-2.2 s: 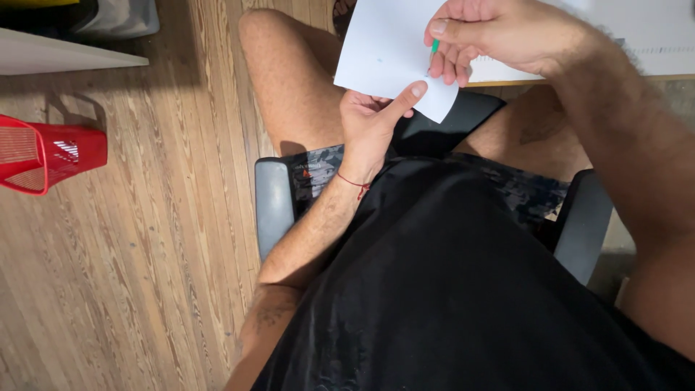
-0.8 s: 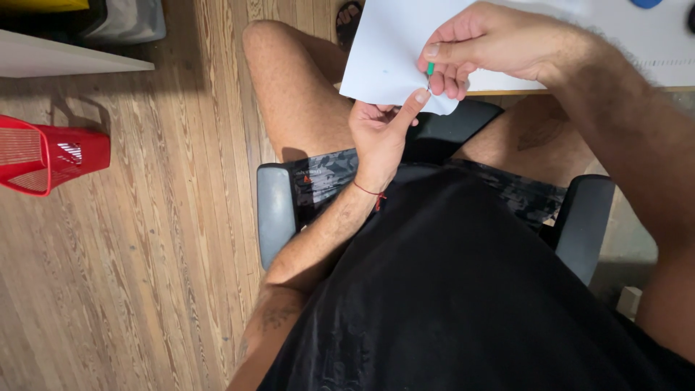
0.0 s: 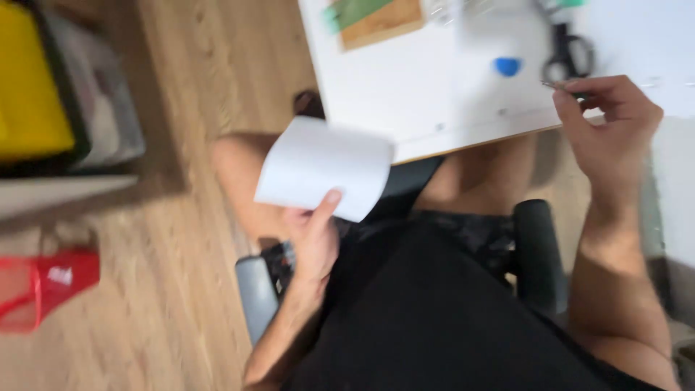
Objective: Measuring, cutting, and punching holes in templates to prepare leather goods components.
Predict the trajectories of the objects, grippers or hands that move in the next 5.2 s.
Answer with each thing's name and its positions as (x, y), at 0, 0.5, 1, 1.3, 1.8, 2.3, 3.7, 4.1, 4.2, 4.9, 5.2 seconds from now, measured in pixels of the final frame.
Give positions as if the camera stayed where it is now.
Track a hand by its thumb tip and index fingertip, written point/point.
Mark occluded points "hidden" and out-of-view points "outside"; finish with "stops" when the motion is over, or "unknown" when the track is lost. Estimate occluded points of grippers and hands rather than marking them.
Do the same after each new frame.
white paper template sheet: (326, 168) (394, 141) (401, 106) (420, 114) (420, 114) (420, 114) (420, 114) (364, 125) (355, 122) (382, 123) (385, 109)
small green-handled awl: (565, 89) (546, 80) (530, 71) (519, 66) stops
clear bag of metal eyelets: (437, 9) (437, 9) (437, 9) (443, 10) (446, 6) (449, 11) (468, 18) stops
left hand: (337, 191)/(322, 173) (381, 170)/(363, 139) (366, 105)/(352, 50) (457, 39)/(455, 38) (450, 9)/(442, 8) (456, 29)/(451, 29) (387, 116)/(356, 82) (325, 126)/(308, 122) (315, 120)/(301, 118) (346, 94)/(334, 80) (374, 92)/(349, 70)
right hand: (556, 93)/(560, 88) (547, 49)/(547, 47) outside outside outside (476, 5)/outside (440, 113)/(439, 97) (442, 105)/(449, 87) (440, 106)/(448, 91) (427, 103)/(426, 96) (418, 103)/(412, 93)

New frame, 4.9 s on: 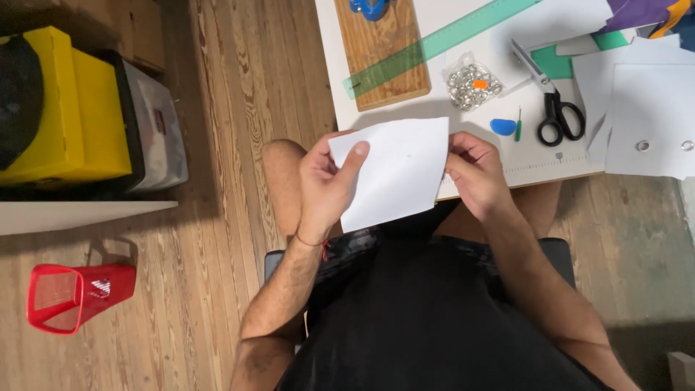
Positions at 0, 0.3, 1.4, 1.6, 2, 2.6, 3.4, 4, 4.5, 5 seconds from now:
white paper template sheet: (393, 172) (395, 162) (412, 165) (408, 160) (405, 166) (397, 154) (397, 175) (348, 143) (362, 133) (381, 134)
small green-handled awl: (518, 127) (518, 127) (518, 127) (518, 127) (518, 127) (518, 127) (518, 127) (518, 127) (468, 145) (399, 170)
left hand: (364, 147)/(355, 135) (387, 147)/(368, 128) (423, 163)/(412, 148) (423, 166)/(396, 130) (397, 153)/(365, 103) (369, 139)/(372, 130) (383, 151)/(390, 138) (309, 155)/(311, 145) (341, 151)/(341, 134) (354, 158)/(352, 139)
right hand: (436, 154)/(435, 148) (427, 155)/(423, 146) (428, 157)/(423, 148) (427, 161)/(426, 152) (422, 151)/(422, 141) (419, 140)/(425, 130) (399, 143)/(403, 135) (489, 131)/(489, 123) (546, 129)/(546, 125) (402, 172)/(405, 168)

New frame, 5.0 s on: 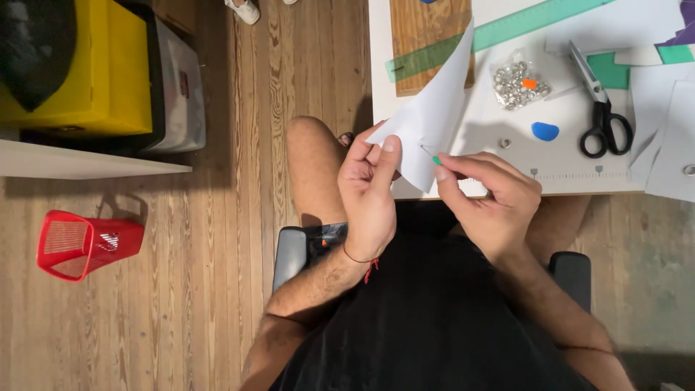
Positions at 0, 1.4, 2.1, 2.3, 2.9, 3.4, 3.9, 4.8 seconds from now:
white paper template sheet: (426, 119) (427, 124) (430, 127) (433, 128) (422, 127) (396, 121) (433, 153) (430, 155)
small green-handled awl: (437, 160) (440, 157) (437, 159) (438, 157) (474, 156) (574, 154) (454, 131) (454, 145)
left hand: (390, 142)/(391, 123) (421, 151)/(403, 132) (429, 151)/(416, 142) (430, 152)/(420, 145) (399, 138)/(389, 127) (371, 134)/(368, 116) (419, 147)/(416, 123) (410, 149)/(406, 127)
right hand: (438, 163)/(443, 159) (448, 162)/(438, 153) (443, 163)/(435, 154) (443, 161)/(436, 154) (476, 163)/(475, 149) (559, 151)/(567, 145) (461, 113)/(460, 117) (461, 143)/(460, 136)

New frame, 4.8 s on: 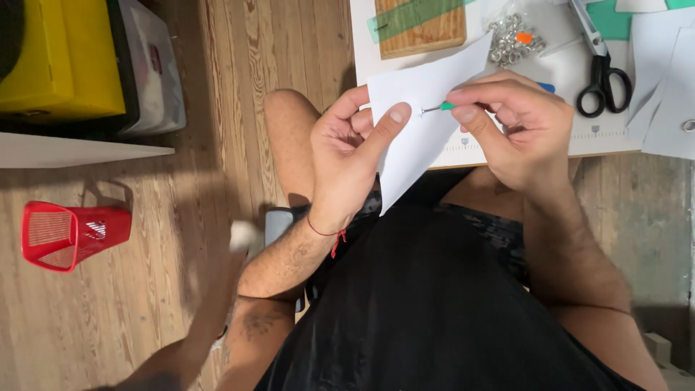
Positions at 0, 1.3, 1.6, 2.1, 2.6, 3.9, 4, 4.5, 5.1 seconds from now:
white paper template sheet: (421, 119) (399, 149) (416, 141) (388, 125) (384, 128) (383, 127) (383, 126) (384, 123) (391, 121)
small green-handled awl: (446, 106) (437, 124) (448, 118) (434, 122) (427, 125) (419, 130) (419, 129) (419, 130) (600, 88)
left hand: (399, 112)/(393, 88) (445, 117)/(457, 97) (449, 140)/(417, 106) (419, 148)/(404, 127) (412, 150)/(413, 124) (411, 149)/(410, 124) (411, 150)/(411, 123) (413, 150)/(411, 123) (376, 134)/(364, 116)
right hand: (455, 103)/(453, 96) (449, 121)/(439, 118) (460, 120)/(452, 121) (439, 121)/(439, 118) (436, 120)/(430, 121) (426, 125)/(419, 123) (426, 123)/(419, 125) (429, 122)/(419, 127) (599, 94)/(607, 85)

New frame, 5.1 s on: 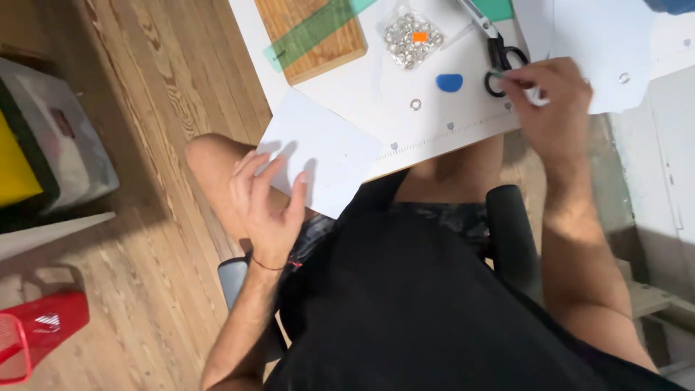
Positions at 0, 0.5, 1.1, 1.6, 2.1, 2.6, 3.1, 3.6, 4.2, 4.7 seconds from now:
white paper template sheet: (320, 150) (320, 150) (310, 156) (347, 198) (371, 202) (382, 212) (375, 220) (379, 214) (382, 212) (374, 207)
small green-handled awl: (502, 75) (468, 76) stops
single metal eyelet: (416, 104) hidden hidden (388, 142) (386, 160) (384, 179) (383, 200) (386, 203) (375, 203) (369, 201)
left hand: (304, 172)/(285, 158) (349, 226)/(320, 187) (323, 212)/(329, 195) (332, 199)/(332, 184) (361, 195)/(343, 179) (361, 196)/(359, 205) (367, 212)/(355, 226) (371, 207)/(358, 222) (372, 207)/(367, 204) (357, 206)/(356, 201)
right hand: (503, 79)/(507, 69) (421, 112)/(414, 101) (370, 159)/(369, 151) (382, 153)/(379, 148) (376, 193)/(371, 192) (374, 204)/(374, 193) (378, 205)/(368, 186) (397, 197)/(398, 193) (388, 204)/(385, 205) (382, 204)/(388, 209)

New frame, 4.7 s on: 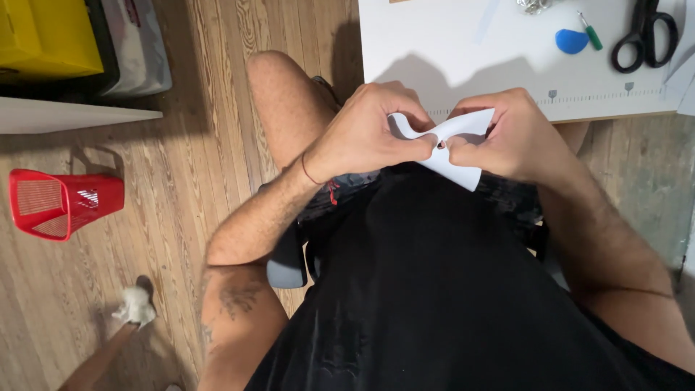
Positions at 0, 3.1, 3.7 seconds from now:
white paper template sheet: (447, 150) outside outside
clear bag of metal eyelets: (536, 5) (536, 5) outside
left hand: (432, 143)/(432, 138) outside outside
right hand: (457, 150)/(463, 156) outside (559, 22)/outside

